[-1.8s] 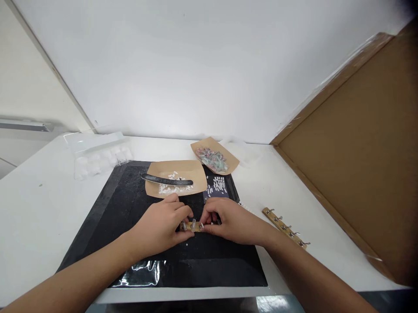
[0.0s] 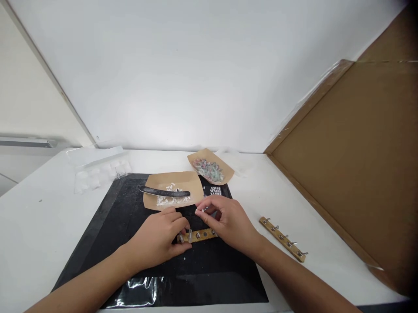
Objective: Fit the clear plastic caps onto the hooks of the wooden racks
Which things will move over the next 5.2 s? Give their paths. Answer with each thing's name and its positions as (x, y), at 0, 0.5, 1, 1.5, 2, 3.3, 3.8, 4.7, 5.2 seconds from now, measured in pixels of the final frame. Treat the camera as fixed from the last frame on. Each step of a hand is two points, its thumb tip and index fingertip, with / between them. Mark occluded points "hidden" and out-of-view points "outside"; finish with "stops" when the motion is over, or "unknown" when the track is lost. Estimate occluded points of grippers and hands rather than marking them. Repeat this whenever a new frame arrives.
small clear plastic cap: (199, 210) (202, 212) (203, 207) (197, 214) (196, 223) (194, 225) (194, 224) (195, 226) (195, 228)
left hand: (187, 245)/(186, 234) (186, 245)/(189, 230) (189, 247)/(189, 229) (185, 223)/(189, 220) (188, 231)/(196, 227) (187, 225)/(193, 222) (187, 222)/(192, 219) (188, 226)/(193, 223) (189, 225)/(195, 225)
right hand: (198, 211)/(199, 211) (201, 211)/(203, 213) (201, 207)/(203, 206) (195, 216)/(196, 218) (193, 225)/(194, 226) (191, 235)/(195, 230) (192, 232)/(194, 227) (192, 234)/(196, 230) (191, 238)/(197, 234)

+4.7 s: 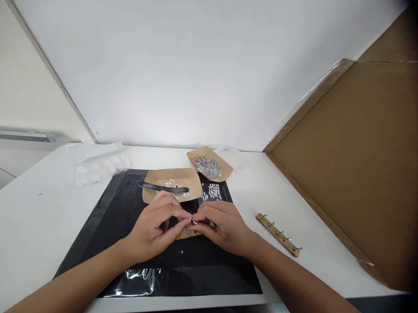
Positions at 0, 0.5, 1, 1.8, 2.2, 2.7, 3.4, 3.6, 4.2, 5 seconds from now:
small clear plastic cap: (193, 220) (193, 222) (194, 221) (194, 224) (193, 224) (191, 218) (199, 198) (200, 198) (199, 198) (198, 218)
left hand: (186, 220)/(191, 217) (187, 219)/(193, 219) (188, 221)/(192, 221) (186, 223)/(192, 223) (187, 221)/(192, 223) (184, 217)/(188, 218) (161, 182)/(161, 181) (163, 184)/(163, 183) (163, 182)/(159, 193) (192, 249)/(187, 226)
right hand: (190, 228)/(194, 224) (189, 231)/(195, 228) (191, 224)/(196, 222) (193, 226)/(196, 226) (191, 230)/(194, 226) (189, 223)/(187, 221) (198, 200)/(194, 195) (199, 199)/(196, 191) (198, 199)/(200, 199) (199, 220)/(198, 219)

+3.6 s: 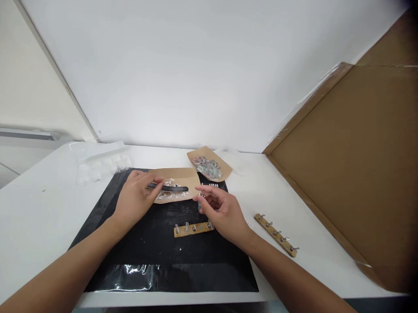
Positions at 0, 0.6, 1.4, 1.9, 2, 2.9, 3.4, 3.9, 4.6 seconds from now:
small clear plastic cap: (199, 197) (198, 196) (197, 216) (198, 222) stops
left hand: (163, 182)/(163, 182) (163, 181)/(159, 191) (191, 246)/(186, 224) (187, 236)/(186, 224) stops
right hand: (198, 197)/(195, 189) (197, 197)/(199, 198) (198, 218)/(196, 217) (201, 224)/(202, 225) (200, 227)/(202, 226) (203, 232)/(202, 227) (203, 227)/(203, 224) stops

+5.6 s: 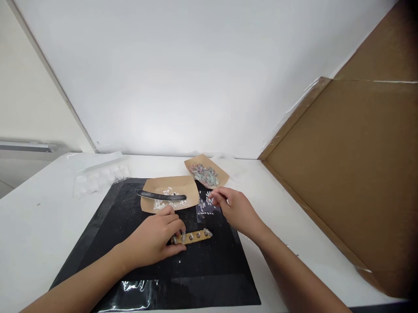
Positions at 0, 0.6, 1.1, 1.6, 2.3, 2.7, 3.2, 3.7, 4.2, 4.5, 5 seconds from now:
small clear plastic cap: hidden hidden hidden hidden (199, 217) (202, 207) (196, 210) (188, 215) (185, 212) (179, 206) (183, 207)
dark sheet with white tabs: (206, 203) (206, 203) (206, 207) (210, 199) (218, 197) stops
left hand: (183, 246)/(181, 235) (183, 249)/(182, 237) (184, 251)/(181, 238) (185, 258)/(183, 238) (185, 253)/(184, 232) (186, 251)/(185, 232) (184, 226)/(189, 213) (187, 225)/(190, 216) (181, 215)/(183, 213) (176, 209)/(177, 209) (178, 211)/(179, 210)
right hand: (213, 193)/(211, 201) (216, 184)/(212, 191) (206, 227)/(201, 207) (212, 208)/(208, 203) (200, 217)/(200, 215) (201, 203)/(203, 206) (195, 204)/(198, 207) (188, 213)/(192, 208) (190, 212)/(189, 209) (207, 200)/(201, 195) (212, 193)/(204, 190)

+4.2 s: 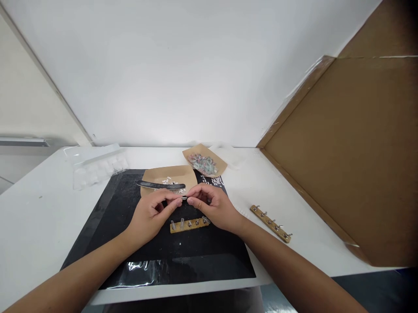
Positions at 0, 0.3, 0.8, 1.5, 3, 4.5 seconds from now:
small clear plastic cap: (184, 198) (178, 194) (181, 194) (186, 202) (209, 178) (204, 184)
left hand: (180, 201)/(182, 199) (175, 196)/(176, 197) (177, 199)/(178, 198) (181, 204)/(185, 203) (160, 190)/(164, 185) (171, 201)/(176, 198)
right hand: (188, 198)/(188, 196) (206, 187)/(199, 183) (210, 180)/(202, 177) (195, 202)/(189, 187) (211, 178)/(213, 181) (206, 183)/(210, 187)

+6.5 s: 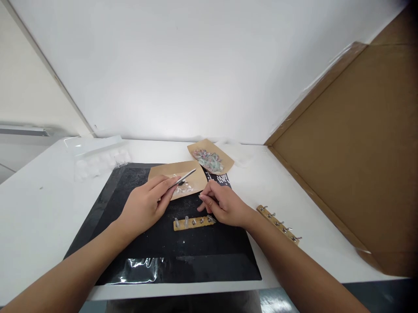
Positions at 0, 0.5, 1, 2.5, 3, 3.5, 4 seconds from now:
small clear plastic cap: (200, 196) (199, 196) (197, 197) (194, 221) stops
right hand: (201, 197)/(204, 199) (200, 198)/(204, 199) (198, 199)/(201, 200) (212, 196)/(215, 198) (212, 195)/(215, 196) (206, 185)/(212, 190) (204, 185)/(207, 186)

